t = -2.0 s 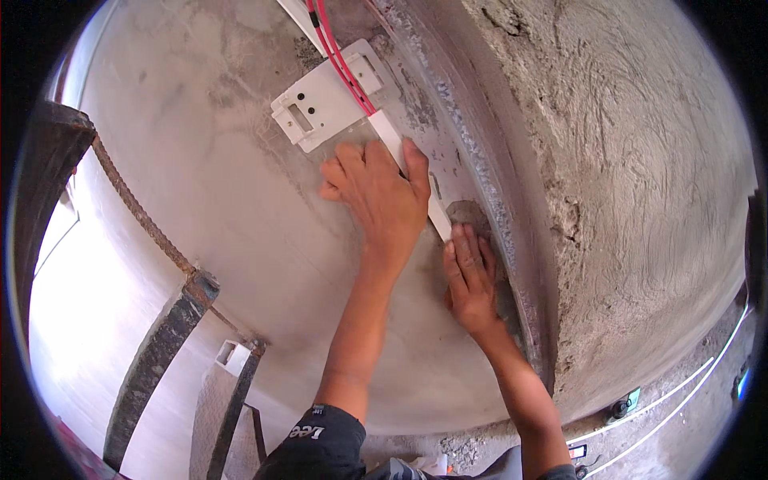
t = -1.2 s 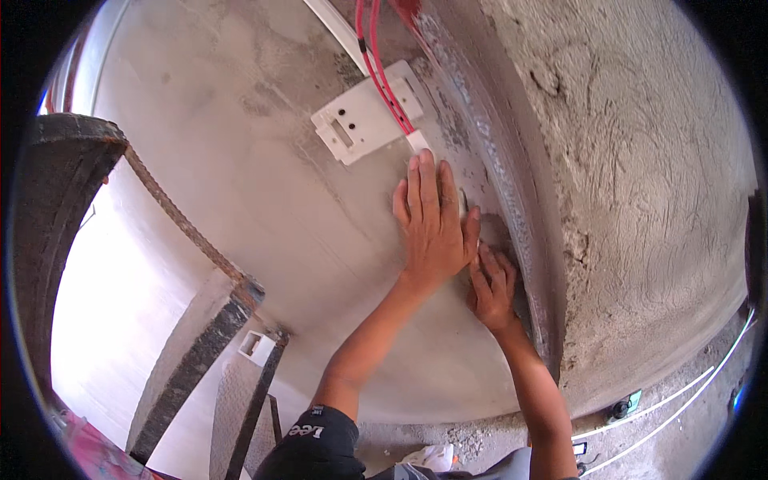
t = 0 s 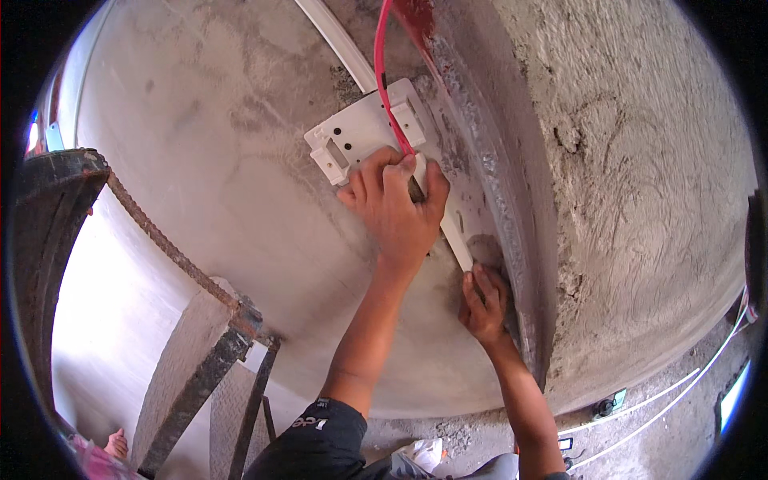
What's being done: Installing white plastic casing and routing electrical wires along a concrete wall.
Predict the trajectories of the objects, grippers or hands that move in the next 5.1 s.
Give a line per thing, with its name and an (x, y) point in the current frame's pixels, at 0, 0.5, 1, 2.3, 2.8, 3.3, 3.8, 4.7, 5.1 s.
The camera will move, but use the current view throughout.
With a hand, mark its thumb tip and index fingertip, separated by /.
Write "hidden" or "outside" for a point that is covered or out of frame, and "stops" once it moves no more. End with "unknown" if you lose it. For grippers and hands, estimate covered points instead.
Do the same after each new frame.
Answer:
long white plastic casing cover: (458, 246) (457, 244) (457, 246) (467, 258) (479, 266) (509, 318) (534, 369) (558, 380) (558, 380)
pair of red electrical wires: (384, 96) (384, 96) (384, 96) (384, 96) (384, 96) (384, 96) (384, 96) (528, 390) (532, 382)
left hand: (430, 167)/(411, 157) (426, 160)/(409, 144) (425, 159)/(409, 142) (461, 246)/(454, 214) (483, 272)/(462, 227) (506, 310)/(506, 284) (490, 357)/(488, 347) (523, 394)/(533, 393) (528, 387)/(531, 387)
right hand: (470, 289)/(465, 275) (470, 289)/(464, 273) (469, 290)/(465, 274) (471, 287)/(467, 270) (485, 312)/(485, 296) (503, 338)/(503, 325) (521, 400)/(530, 391) (527, 395)/(530, 387) (530, 387)/(532, 384)

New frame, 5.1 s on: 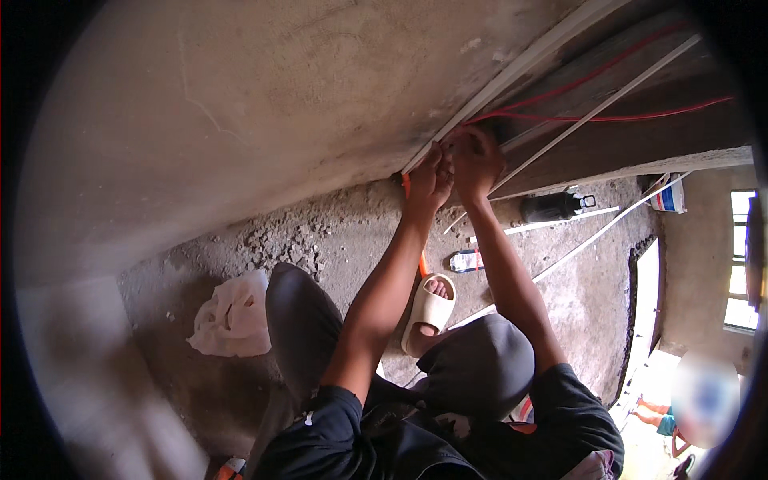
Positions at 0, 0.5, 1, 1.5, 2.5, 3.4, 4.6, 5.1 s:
pair of red electrical wires: (498, 114) (518, 91) (524, 78) (568, 38) hidden hidden hidden hidden
left hand: (443, 140)/(449, 141) (455, 132)/(458, 126) (474, 105)/(497, 96) (497, 83)/(524, 78) (576, 21)/(593, 41) unknown
right hand: (466, 133)/(469, 129) (503, 101)/(513, 96) (514, 91)/(521, 84) (573, 43)/(581, 34) unknown

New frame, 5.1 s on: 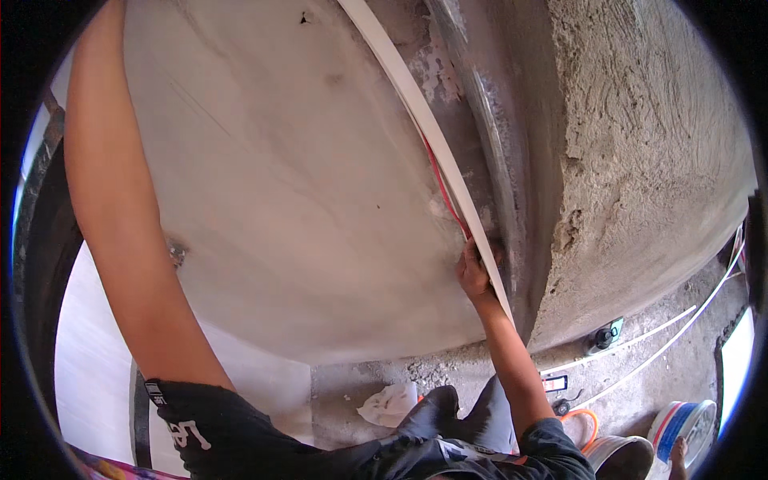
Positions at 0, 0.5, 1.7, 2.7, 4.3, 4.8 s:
long white plastic casing cover: (440, 150) (440, 150) (440, 150) (440, 150) (510, 273) (507, 262)
pair of red electrical wires: (446, 194) (458, 175) (479, 185) (487, 291) (488, 270) hidden
right hand: (465, 251)/(468, 238) (470, 242)/(471, 224) (477, 229)/(478, 210) (499, 318)/(511, 316) (500, 297)/(502, 297) (497, 299)/(497, 297)

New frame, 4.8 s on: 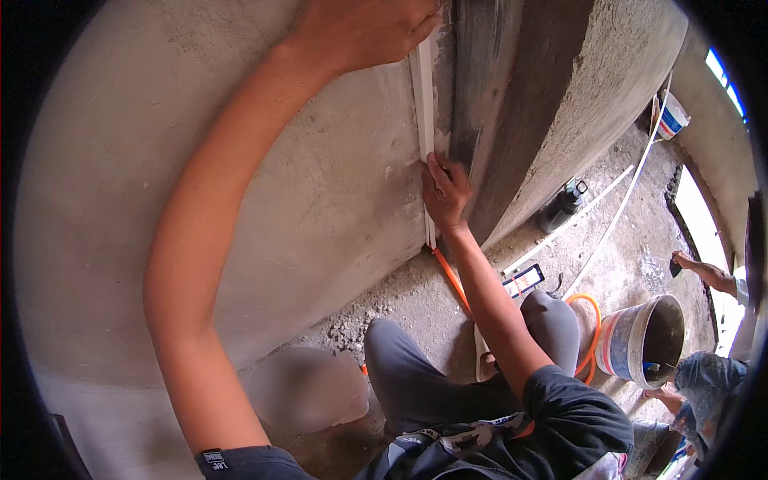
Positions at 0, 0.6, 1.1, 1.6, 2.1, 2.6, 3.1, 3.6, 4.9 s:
long white plastic casing cover: (425, 102) (424, 143) (447, 146) (460, 174) (466, 161) (452, 179) (454, 180) stops
left hand: (440, 20)/(432, 0) (432, 105)/(426, 98) (441, 248)/(446, 245) (448, 233)/(446, 230) (453, 223)/(451, 221) (444, 231)/(440, 234) (445, 222)/(430, 233) (445, 210)/(428, 232) (449, 236)/(446, 234)
right hand: (425, 166)/(428, 154) (425, 172)/(423, 157) (425, 166)/(445, 144) (445, 141)/(469, 119) (446, 128)/(468, 106) (429, 153)/(457, 123) (437, 150)/(457, 127) (446, 132)/(461, 113) (437, 144)/(455, 121)

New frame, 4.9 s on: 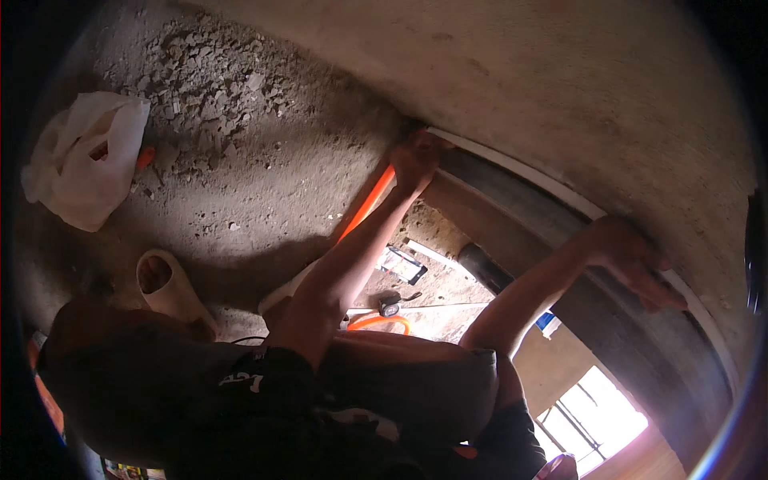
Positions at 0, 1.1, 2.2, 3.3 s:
long white plastic casing cover: (582, 204) outside hidden (743, 288)
left hand: (440, 144)/(440, 137) (428, 109)/(413, 99) (535, 139)/(506, 118) unknown
right hand: (671, 260)/(683, 299) (409, 103)/(411, 99) (487, 115)/(475, 113) (691, 271)/(684, 268)

